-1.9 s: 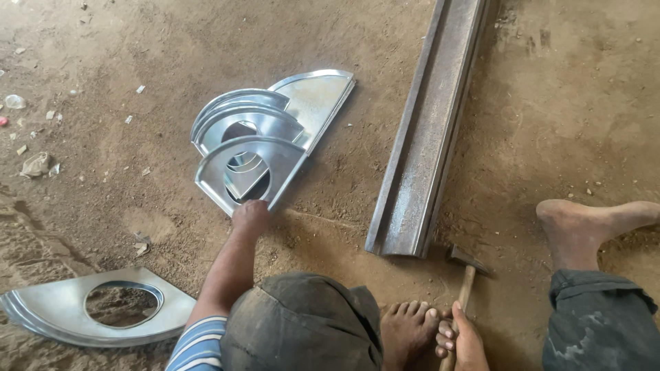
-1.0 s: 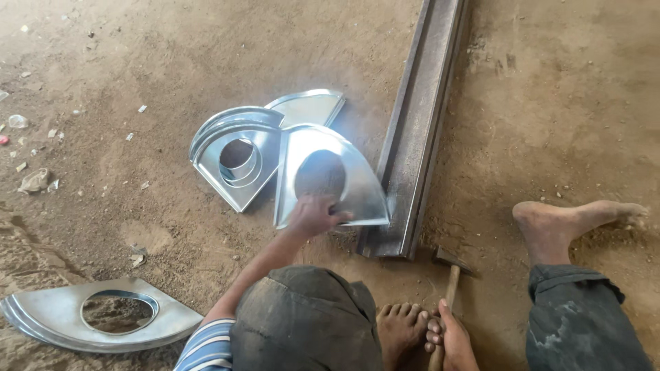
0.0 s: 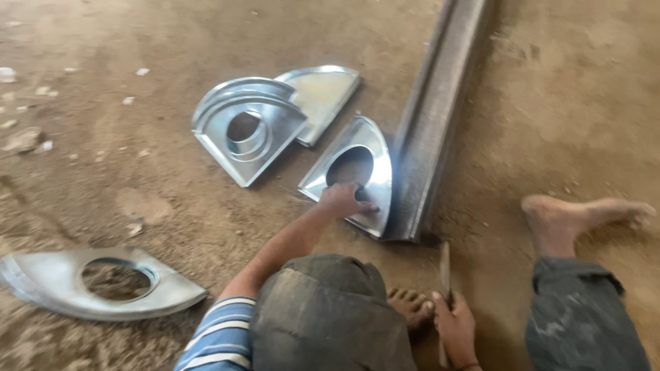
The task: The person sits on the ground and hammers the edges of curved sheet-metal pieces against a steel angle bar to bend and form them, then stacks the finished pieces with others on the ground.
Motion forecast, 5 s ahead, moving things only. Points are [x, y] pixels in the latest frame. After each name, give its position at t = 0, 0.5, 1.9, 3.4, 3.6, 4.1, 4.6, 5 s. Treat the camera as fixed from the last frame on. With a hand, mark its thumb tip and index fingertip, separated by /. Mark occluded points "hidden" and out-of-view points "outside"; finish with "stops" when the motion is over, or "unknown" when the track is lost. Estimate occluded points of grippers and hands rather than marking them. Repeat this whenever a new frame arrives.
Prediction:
wooden-handled hammer: [445, 278] [444, 282] [428, 277] [454, 297] [433, 274] [414, 275] [438, 284] [436, 287]
left hand: [375, 210]/[359, 188] [388, 210]/[369, 189] [398, 210]/[378, 179] [387, 227]/[376, 187] [387, 229]/[376, 189] [386, 234]/[377, 195] [380, 241]/[372, 208] [376, 243]/[369, 214]
right hand: [434, 294]/[435, 297] [431, 297]/[431, 305] [434, 305]/[420, 318] [436, 304]/[416, 316] [426, 300]/[409, 319] stops

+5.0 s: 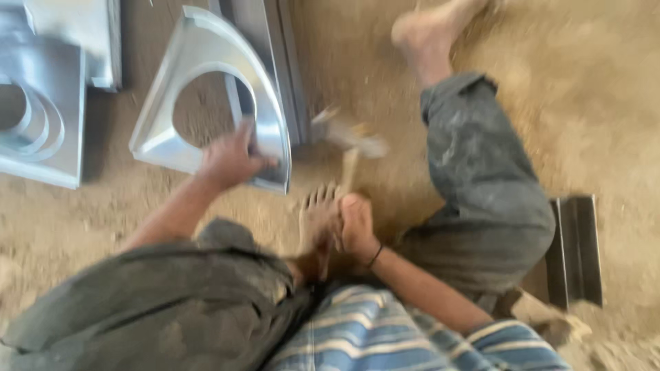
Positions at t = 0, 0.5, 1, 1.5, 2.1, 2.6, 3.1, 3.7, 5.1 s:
quarter-circle sheet-metal piece with round hole: [217, 105] [218, 109] [219, 113] [218, 118] [218, 121] [220, 126] [220, 128] [220, 129] [224, 134]
wooden-handled hammer: [350, 173] [340, 160] [332, 171] [349, 152] [325, 169] [335, 182] [336, 164] [328, 173] [339, 166]
left hand: [275, 162]/[251, 134] [275, 168]/[252, 133] [273, 173]/[251, 137] [269, 181]/[248, 143] [267, 190]/[248, 152] [266, 194]/[248, 159] [261, 202]/[257, 168] [264, 200]/[251, 163] [291, 164]/[266, 158]

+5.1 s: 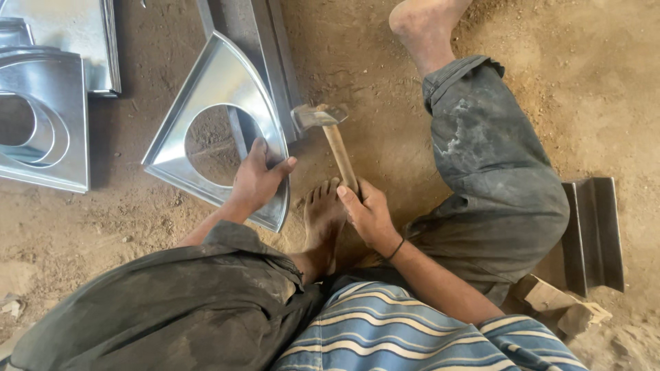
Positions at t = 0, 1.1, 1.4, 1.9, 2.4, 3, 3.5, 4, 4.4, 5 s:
quarter-circle sheet-metal piece with round hole: [225, 134] [222, 135] [222, 136] [220, 139] [222, 142] [220, 147] [229, 146] [234, 144] [228, 153] [226, 154]
wooden-handled hammer: [341, 160] [330, 163] [323, 166] [354, 163] [324, 160] [318, 167] [336, 157] [338, 157] [336, 151] [319, 175]
left hand: [293, 161]/[268, 155] [288, 167]/[267, 151] [284, 175]/[266, 155] [285, 184]/[269, 160] [285, 190]/[252, 161] [274, 195]/[276, 173] [286, 192]/[263, 170] [285, 180]/[247, 123] [292, 185]/[263, 123] [292, 187]/[260, 123]
right hand: [345, 189]/[346, 197] [334, 188]/[333, 205] [329, 190]/[331, 210] [346, 187]/[339, 206] [330, 186]/[329, 205] [328, 188]/[327, 212] [329, 184]/[336, 204] [330, 188]/[336, 198] [340, 187]/[337, 192] [333, 192]/[333, 212]

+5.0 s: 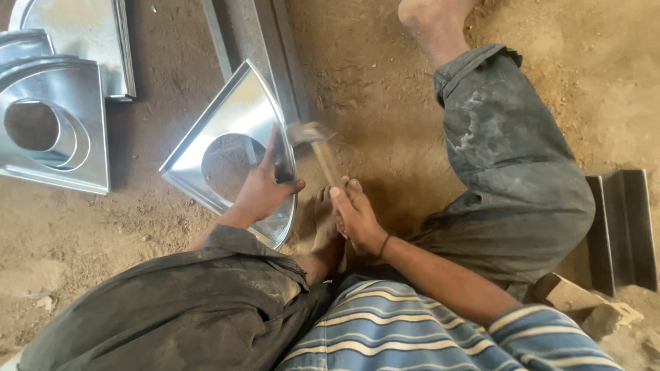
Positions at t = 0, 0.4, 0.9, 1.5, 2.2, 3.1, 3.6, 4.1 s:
quarter-circle sheet-metal piece with round hole: [237, 155] [237, 160] [236, 161] [229, 164] [225, 169] [221, 171] [220, 173] [214, 173]
wooden-handled hammer: [330, 173] [333, 160] [363, 168] [361, 151] [361, 164] [348, 143] [347, 168] [333, 156]
left hand: [302, 186]/[270, 123] [301, 193]/[270, 130] [302, 199]/[273, 137] [295, 207]/[270, 146] [291, 213]/[272, 150] [287, 221]/[272, 159] [283, 224]/[270, 164] [279, 228]/[267, 168]
right hand: [343, 190]/[344, 210] [341, 187]/[342, 207] [356, 184]/[348, 204] [356, 184]/[347, 203] [354, 185]/[346, 208] [352, 178]/[347, 201] [352, 179]/[347, 202] [341, 188]/[340, 214]

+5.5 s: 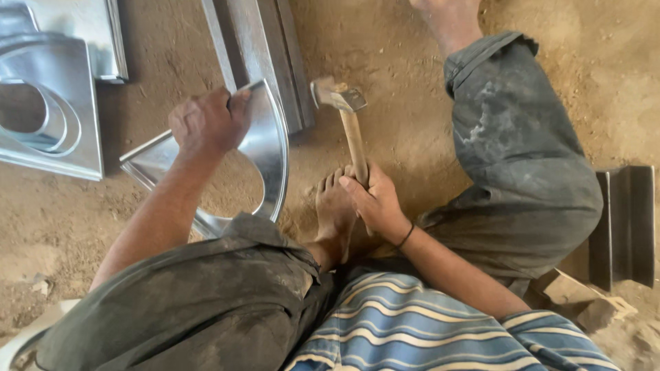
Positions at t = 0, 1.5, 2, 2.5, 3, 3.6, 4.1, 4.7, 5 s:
quarter-circle sheet-metal piece with round hole: [219, 163] [221, 168] [219, 169] [216, 174] [215, 175] [215, 169] outside outside outside
wooden-handled hammer: [355, 144] [363, 159] [342, 144] [341, 156] [345, 139] [359, 157] stops
left hand: [246, 92]/[227, 109] [252, 107]/[231, 120] [256, 113]/[235, 122] [258, 116]/[234, 127] [260, 119]/[237, 129] [242, 166]/[212, 143] [29, 257]/[9, 258] [33, 314]/outside [67, 312]/[48, 316]
right hand: [345, 176]/[350, 174] [347, 179]/[340, 198] [344, 178]/[341, 203] [344, 172]/[340, 196] [342, 164]/[335, 190] [361, 147]/[357, 168] [368, 129]/[364, 147] stops

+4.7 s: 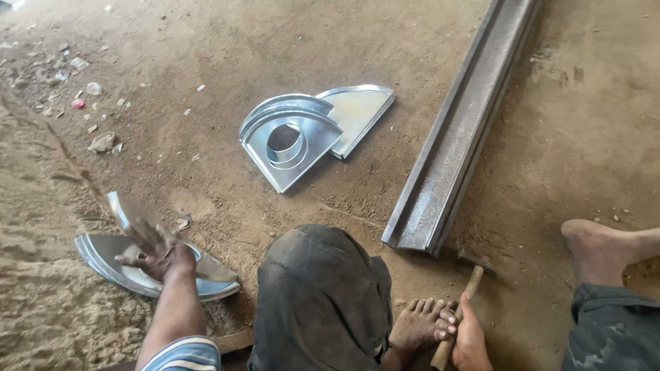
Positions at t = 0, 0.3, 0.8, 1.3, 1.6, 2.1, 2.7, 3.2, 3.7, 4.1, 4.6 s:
quarter-circle sheet-metal piece with round hole: [165, 253] [161, 254] [227, 256] stops
quarter-circle sheet-metal piece with round hole: [290, 146] [290, 146] [291, 142] [287, 145] [287, 145] [287, 145] [287, 145] [287, 144] [328, 192] [355, 186] [395, 179]
wooden-handled hammer: [467, 294] [466, 296] [465, 294] [483, 252] [483, 252] [483, 252] [483, 252] [498, 318] [484, 302] [499, 309] [516, 313]
long steel rail bar: [464, 124] [464, 124] [464, 124] [461, 136] [474, 137] [494, 145] [476, 149] [458, 177] stops
left hand: [172, 230]/[146, 215] [180, 245]/[168, 239] [307, 173]/[293, 158] [403, 215]/[388, 215] [407, 218]/[394, 221] [423, 222]/[405, 223] [407, 218]/[390, 218] [327, 177]/[303, 164] [360, 173]/[345, 181] [399, 164]/[390, 167] [434, 225]/[408, 194]
right hand: [467, 295]/[452, 307] [465, 296]/[450, 307] [462, 309]/[446, 318] [433, 272]/[456, 264] [422, 229]/[452, 199] [439, 246]/[470, 217] [456, 298]/[462, 304] [492, 354]/[482, 362] [479, 356]/[476, 347] [482, 348]/[468, 344] [464, 336]/[460, 340]

